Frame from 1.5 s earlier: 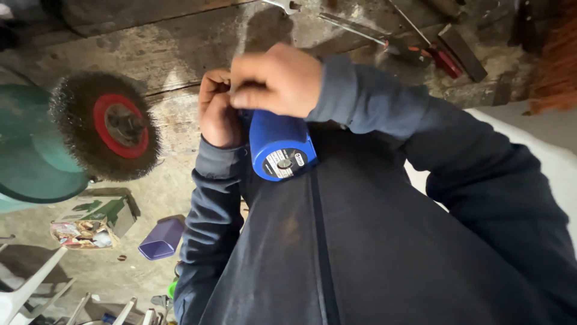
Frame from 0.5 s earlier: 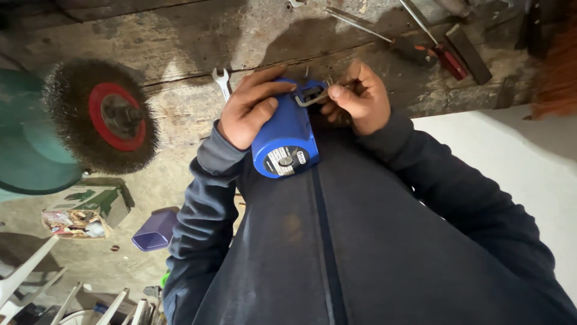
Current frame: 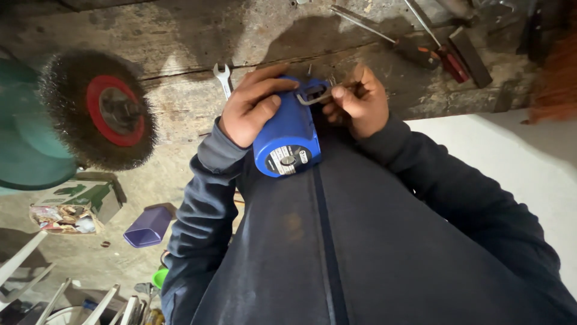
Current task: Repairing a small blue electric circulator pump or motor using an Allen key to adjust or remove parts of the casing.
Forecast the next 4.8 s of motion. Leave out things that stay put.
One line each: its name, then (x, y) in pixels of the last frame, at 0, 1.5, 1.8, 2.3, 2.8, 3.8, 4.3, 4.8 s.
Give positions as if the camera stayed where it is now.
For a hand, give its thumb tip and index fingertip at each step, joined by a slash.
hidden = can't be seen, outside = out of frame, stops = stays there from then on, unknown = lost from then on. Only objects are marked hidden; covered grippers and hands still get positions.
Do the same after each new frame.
L-shaped metal Allen key: (317, 98) (314, 85) (317, 96) (306, 92) (276, 101) (296, 91) (284, 91) (319, 100)
left hand: (275, 103)/(291, 85) (265, 102)/(275, 75) (266, 102)/(274, 77) (256, 97)/(274, 80) (237, 88)/(254, 77) (249, 91)/(262, 82) (228, 84)/(248, 78) (238, 82)/(256, 78)
right hand: (337, 89)/(350, 88) (331, 74)/(333, 65) (335, 86)/(340, 78) (319, 69)/(322, 65) (266, 95)/(257, 85) (294, 67)/(297, 58) (283, 74)/(278, 70) (337, 90)/(347, 83)

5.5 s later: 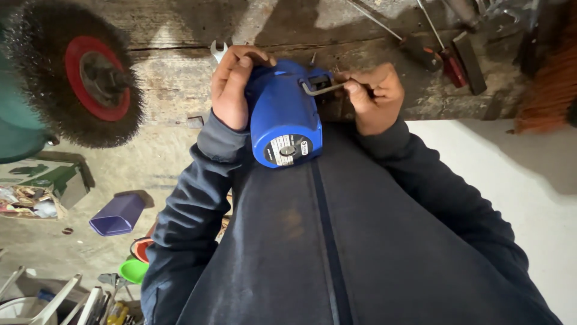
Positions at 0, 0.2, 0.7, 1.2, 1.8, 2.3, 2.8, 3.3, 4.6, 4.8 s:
L-shaped metal Allen key: (328, 88) (328, 89) (327, 99) (321, 80) (300, 78) (324, 100) (329, 98) (331, 99) (326, 92) (330, 108)
left hand: (246, 61)/(263, 60) (247, 60)/(263, 61) (248, 63)/(264, 62) (250, 64)/(263, 64) (230, 57)/(254, 57) (242, 55)/(261, 59) (282, 92)/(288, 77) (290, 105)/(301, 86) (305, 107)/(313, 99) (305, 107)/(311, 102)
right hand: (350, 85)/(360, 81) (349, 87)/(359, 82) (340, 107)/(355, 105) (335, 69)/(347, 55) (323, 62)/(321, 59) (344, 108)/(350, 103) (351, 105)/(372, 96) (353, 102)/(361, 92) (343, 85)/(342, 78) (348, 111)/(344, 99)

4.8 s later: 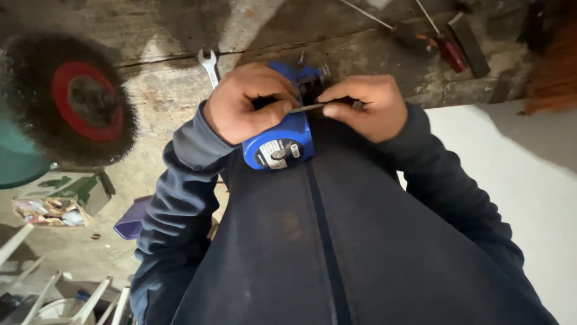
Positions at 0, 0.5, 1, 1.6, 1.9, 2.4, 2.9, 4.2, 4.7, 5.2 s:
L-shaped metal Allen key: (311, 107) (310, 95) (304, 91) (255, 94) (229, 95) (313, 86) (313, 88) (240, 88) (311, 88) (307, 82)
left hand: (283, 110)/(289, 104) (262, 97)/(278, 82) (260, 96)/(278, 79) (222, 72)/(234, 57) (230, 70)/(244, 55) (235, 67)/(248, 54) (234, 69)/(248, 57) (228, 64)/(241, 55) (232, 62)/(246, 56) (234, 63)/(246, 57)
right hand: (329, 109)/(325, 97) (329, 98)/(329, 86) (322, 89)/(324, 79) (238, 103)/(233, 95) (243, 103)/(244, 94) (327, 85)/(330, 74) (331, 83)/(334, 73) (250, 98)/(236, 91) (331, 79)/(332, 67) (330, 87)/(339, 77)

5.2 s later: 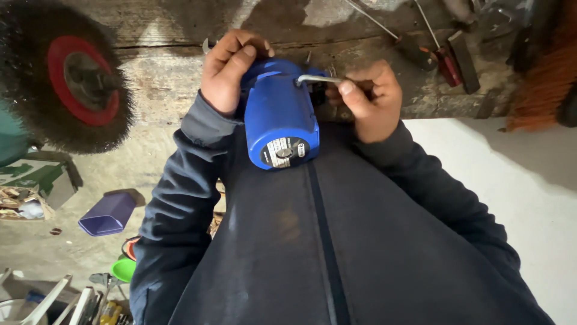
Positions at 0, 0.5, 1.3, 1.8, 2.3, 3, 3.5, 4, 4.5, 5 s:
L-shaped metal Allen key: (321, 79) (322, 94) (318, 88) (313, 98) (314, 94) (318, 91) (320, 88) (315, 96) (303, 90) (291, 85)
left hand: (249, 52)/(262, 47) (276, 81)/(279, 61) (294, 90)/(298, 81) (294, 92)/(300, 85) (273, 70)/(292, 68) (248, 47)/(260, 36) (252, 51)/(263, 39) (254, 52)/(266, 44) (255, 53)/(265, 43) (250, 51)/(260, 43)
right hand: (345, 86)/(354, 77) (345, 95)/(352, 91) (335, 83)/(334, 76) (326, 95)/(326, 89) (328, 89)/(332, 83) (275, 95)/(270, 85) (335, 83)/(333, 76) (332, 93)/(330, 88) (301, 85)/(303, 74) (304, 72)/(299, 66)

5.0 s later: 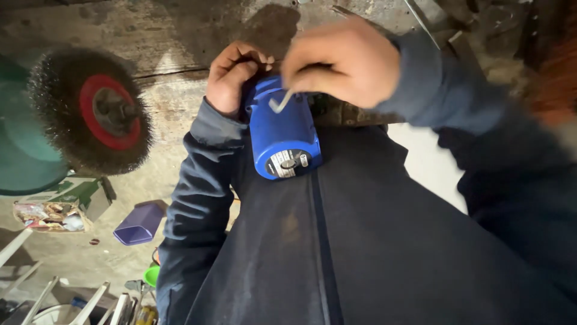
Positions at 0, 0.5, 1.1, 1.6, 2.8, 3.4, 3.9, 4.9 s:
L-shaped metal Allen key: (285, 99) (317, 102) (315, 104) (300, 103) (325, 94) (322, 105) (316, 95) (328, 100)
left hand: (251, 67)/(259, 59) (261, 65)/(263, 51) (258, 67)/(266, 58) (259, 69)/(266, 57) (287, 102)/(297, 82) (285, 109)/(304, 88) (285, 110)/(301, 92) (281, 105)/(307, 86)
right hand: (295, 86)/(291, 80) (331, 97)/(329, 95) (331, 99)/(329, 94) (283, 100)/(282, 89) (342, 96)/(334, 90) (339, 104)/(335, 100) (320, 84)/(316, 73) (350, 91)/(354, 83)

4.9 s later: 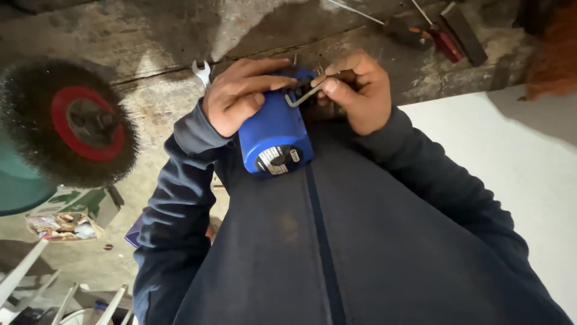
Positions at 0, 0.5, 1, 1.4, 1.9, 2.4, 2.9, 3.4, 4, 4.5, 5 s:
L-shaped metal Allen key: (309, 93) (307, 99) (291, 87) (254, 109) (315, 80) (318, 81) (308, 83) (315, 75) (323, 64) (355, 71) (364, 87)
small metal casing bolt: (286, 94) (286, 94) (280, 92) (284, 91) (289, 90) (292, 89) (288, 87) (287, 84) (286, 81) hidden hidden
left hand: (258, 102)/(286, 81) (257, 102)/(280, 85) (257, 103)/(280, 83) (264, 99)/(269, 94) (270, 89)/(290, 78) (270, 93)/(288, 79) (269, 95)/(287, 80) (229, 64)/(261, 50) (267, 85)/(285, 72) (304, 51)/(298, 36) (304, 37)/(305, 16)
right hand: (331, 83)/(334, 74) (327, 97)/(335, 90) (302, 70)/(303, 62) (251, 106)/(235, 105) (336, 64)/(332, 50) (341, 67)/(336, 52) (330, 69)/(333, 56) (243, 113)/(236, 109) (342, 44)/(335, 32) (374, 52)/(368, 40) (370, 64)/(363, 60)

